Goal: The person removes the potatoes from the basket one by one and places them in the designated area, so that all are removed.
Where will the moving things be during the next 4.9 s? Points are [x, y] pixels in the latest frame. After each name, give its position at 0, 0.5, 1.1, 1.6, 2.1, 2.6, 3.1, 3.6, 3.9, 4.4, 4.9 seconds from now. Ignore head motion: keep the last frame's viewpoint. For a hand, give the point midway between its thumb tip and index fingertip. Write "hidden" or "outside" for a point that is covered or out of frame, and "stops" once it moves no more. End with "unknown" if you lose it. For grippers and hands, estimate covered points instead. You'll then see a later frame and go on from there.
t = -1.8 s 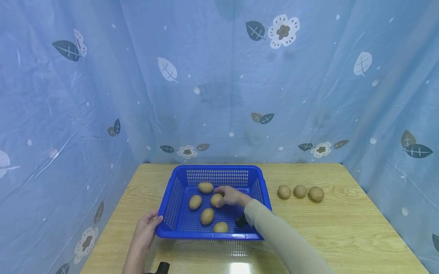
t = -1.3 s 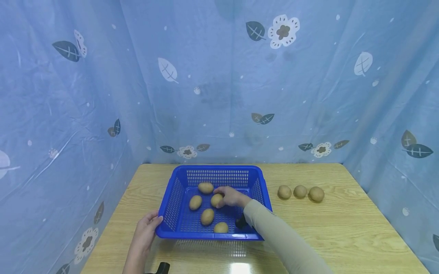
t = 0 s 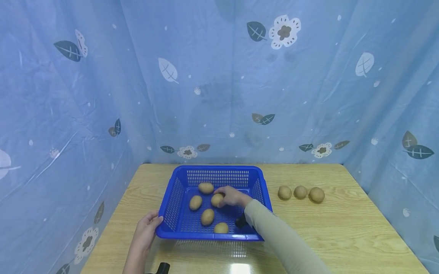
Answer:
light brown potato: [217, 200] [218, 198] [217, 193] [216, 188] [217, 185] [220, 181] [226, 178] [232, 175] [236, 173] [244, 170] [252, 168]
right hand: [216, 202] [216, 200] [214, 195] [214, 190] [215, 185] [219, 181] [224, 177] [231, 174] [235, 173] [243, 170] [251, 167]

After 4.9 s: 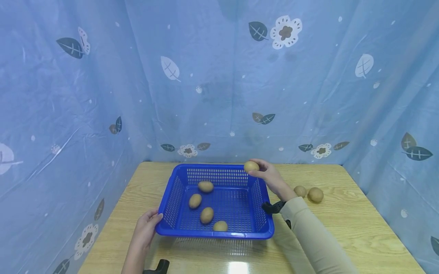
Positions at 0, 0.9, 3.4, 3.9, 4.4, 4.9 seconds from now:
light brown potato: [252, 167] [272, 169] [332, 193] [332, 197] stops
right hand: [251, 166] [272, 167] [335, 192] [336, 193] stops

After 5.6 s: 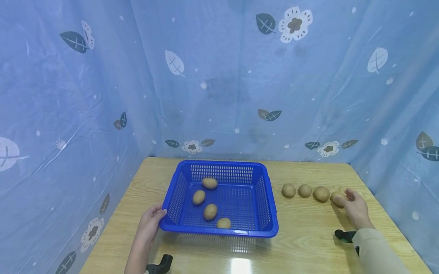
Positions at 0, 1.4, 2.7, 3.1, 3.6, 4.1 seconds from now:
right hand: [345, 192] [309, 163] [253, 164] [238, 174] [225, 190] [221, 201]

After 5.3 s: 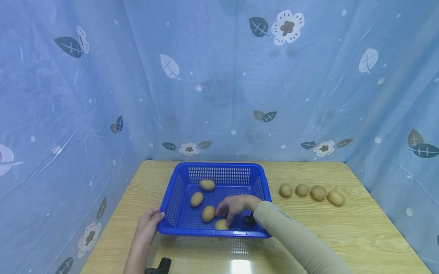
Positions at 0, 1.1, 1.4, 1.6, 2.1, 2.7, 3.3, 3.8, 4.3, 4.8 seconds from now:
light brown potato: [222, 225] [222, 225] [222, 225] [222, 225] [221, 225] [219, 222] [220, 209] [229, 195] [242, 182] [260, 176]
right hand: [222, 223] [222, 228] [223, 228] [223, 229] [222, 229] [221, 226] [221, 213] [228, 198] [242, 183] [262, 176]

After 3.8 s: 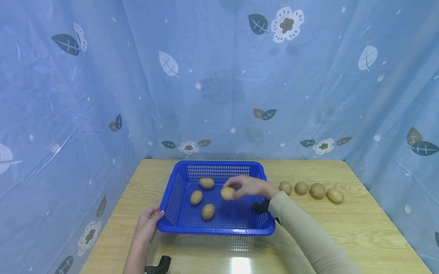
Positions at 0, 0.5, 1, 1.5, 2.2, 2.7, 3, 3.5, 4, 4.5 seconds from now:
light brown potato: [228, 193] [242, 181] [259, 174] [282, 178] [288, 201] [287, 205] stops
right hand: [228, 196] [242, 182] [261, 174] [283, 177] [289, 201] [289, 205] [289, 205] [290, 205] [292, 202] [293, 197]

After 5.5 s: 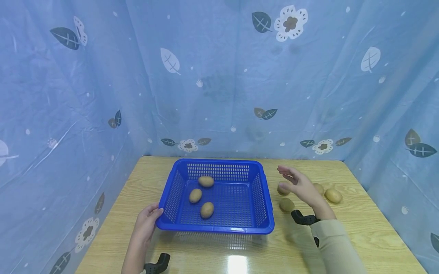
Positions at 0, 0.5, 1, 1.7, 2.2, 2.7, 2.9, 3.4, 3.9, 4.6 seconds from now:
right hand: [281, 175] [263, 169] [242, 171] [217, 179] [207, 188] [207, 199] [206, 202] [206, 206] [205, 210] [206, 213]

